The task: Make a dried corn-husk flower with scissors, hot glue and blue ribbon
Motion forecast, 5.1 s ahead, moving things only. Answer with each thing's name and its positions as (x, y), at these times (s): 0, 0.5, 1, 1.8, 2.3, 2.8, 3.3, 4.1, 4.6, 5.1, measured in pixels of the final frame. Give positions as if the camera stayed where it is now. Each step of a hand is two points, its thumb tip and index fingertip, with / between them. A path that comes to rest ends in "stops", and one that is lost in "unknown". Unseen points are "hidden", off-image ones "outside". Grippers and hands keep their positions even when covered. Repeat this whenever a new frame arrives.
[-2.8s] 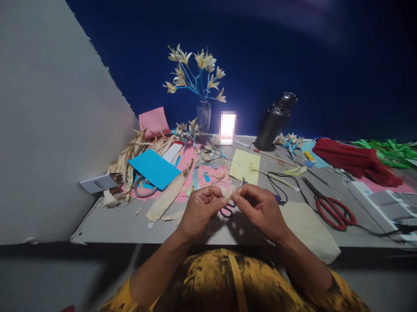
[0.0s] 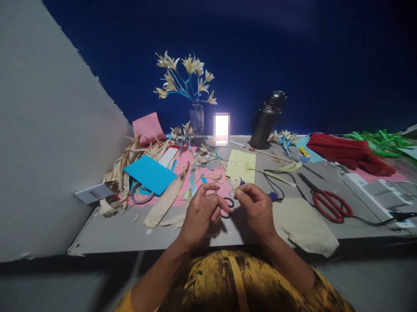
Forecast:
small corn-husk flower in progress: (235, 184) (227, 186) (225, 189) (227, 189) (229, 185) (231, 176) (232, 178) (233, 178) (228, 184) (225, 187)
left hand: (221, 194)/(221, 191) (230, 197)/(223, 196) (231, 200)/(224, 198) (230, 200)/(225, 197) (224, 196)/(217, 194) (235, 205)/(231, 201) (242, 203)/(238, 209) (235, 203)/(230, 206) (232, 193)/(225, 196) (234, 199)/(226, 202)
right hand: (236, 191)/(237, 197) (228, 192)/(229, 199) (227, 197)/(227, 205) (230, 194)/(232, 203) (232, 193)/(233, 200) (233, 183)/(233, 188) (234, 187)/(234, 189) (235, 186)/(234, 189) (228, 190)/(229, 195) (227, 195)/(227, 199)

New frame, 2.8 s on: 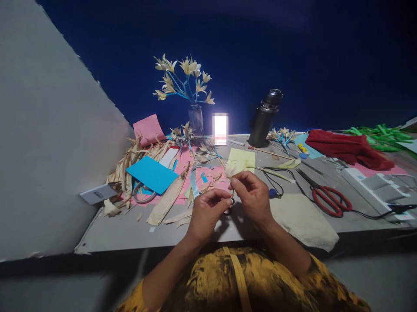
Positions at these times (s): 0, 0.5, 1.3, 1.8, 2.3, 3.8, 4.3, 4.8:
small corn-husk flower in progress: (230, 172) (230, 175) (232, 174) (226, 180) (224, 184) (230, 185) stops
left hand: (234, 200)/(230, 197) (240, 198)/(237, 204) (234, 199)/(230, 201) (230, 189)/(225, 192) (233, 194)/(225, 197) (234, 195)/(228, 195) (234, 196)/(232, 195) (234, 195)/(232, 194)
right hand: (232, 179)/(232, 184) (232, 183)/(233, 185) (233, 182)/(233, 185) (227, 186)/(229, 191) (226, 191)/(227, 195) (232, 194)/(231, 197) (231, 196)/(232, 199) (230, 197)/(233, 199)

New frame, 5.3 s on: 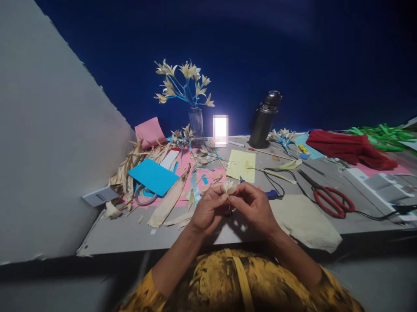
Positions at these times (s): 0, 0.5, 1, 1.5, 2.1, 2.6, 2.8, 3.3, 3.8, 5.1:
small corn-husk flower in progress: (227, 188) (224, 186) (236, 191) (237, 191) (234, 187) (231, 184) (232, 184) (231, 184) (227, 186) (235, 189)
left hand: (232, 195)/(233, 194) (226, 193)/(228, 194) (240, 199)/(235, 202) (239, 198)/(234, 200) (235, 195)/(231, 196) (230, 188)/(226, 192) (231, 188)/(226, 192) (233, 191)/(227, 194) (229, 190)/(225, 194) (236, 196)/(230, 198)
right hand: (229, 199)/(233, 199) (253, 197)/(252, 196) (238, 197)/(239, 198) (237, 197)/(242, 200) (235, 198)/(236, 200) (231, 193)/(231, 193) (230, 190)/(231, 192) (229, 193)/(230, 196) (227, 196)/(227, 194) (233, 197)/(239, 204)

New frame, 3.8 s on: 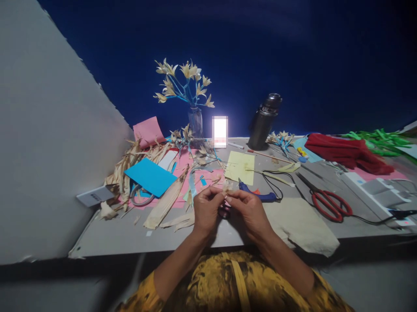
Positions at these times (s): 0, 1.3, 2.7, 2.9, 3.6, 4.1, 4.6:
small corn-husk flower in progress: (225, 188) (234, 191) (195, 178) (191, 175) (185, 172) stops
left hand: (228, 192)/(224, 196) (234, 198)/(229, 201) (198, 185)/(195, 186) (191, 181)/(189, 185) (185, 174)/(183, 179) (186, 174)/(185, 177) (188, 176)/(186, 175)
right hand: (226, 198)/(225, 196) (232, 199)/(237, 206) (247, 180)/(254, 187) (252, 161)/(262, 171) (230, 158)/(239, 162) (239, 153)/(246, 159) (245, 154)/(246, 156)

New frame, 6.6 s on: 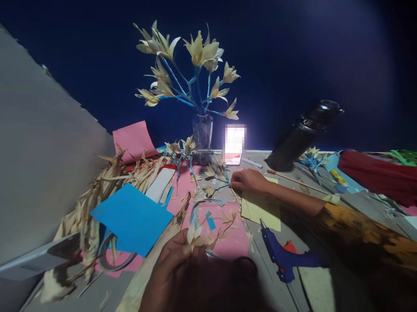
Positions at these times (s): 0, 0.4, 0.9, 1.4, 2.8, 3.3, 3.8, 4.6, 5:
small corn-husk flower in progress: (195, 237) (198, 237) (200, 239) (199, 240) (203, 240) (203, 237) (202, 231) (203, 236) (204, 235)
husk flower sprig with blue stem: (215, 180) (225, 182) (205, 180) stops
left hand: (194, 243)/(196, 249) (195, 247)/(201, 236) (197, 248)/(202, 233) (196, 246)/(205, 238) (202, 248)/(205, 238) (200, 247)/(202, 235) (203, 243)/(196, 236) stops
right hand: (231, 185)/(235, 187) (239, 178)/(244, 182) (222, 174)/(225, 181) (229, 178)/(229, 179) (260, 177)/(262, 185) unknown

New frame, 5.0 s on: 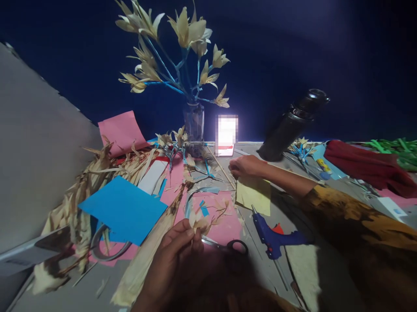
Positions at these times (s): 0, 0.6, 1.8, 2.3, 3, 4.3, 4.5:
small corn-husk flower in progress: (197, 223) (197, 222) (174, 219) (153, 246) (174, 283) (226, 290) (227, 291)
left hand: (196, 231)/(190, 223) (194, 230)/(195, 225) (177, 229)/(172, 231) (153, 260)/(145, 266) (177, 305)/(171, 302) (231, 310)/(224, 304) outside/(228, 308)
right hand: (233, 172)/(232, 173) (239, 170)/(236, 172) (234, 187)/(235, 190) (242, 275)/(239, 281) (231, 283)/(228, 287) outside/(232, 310) outside

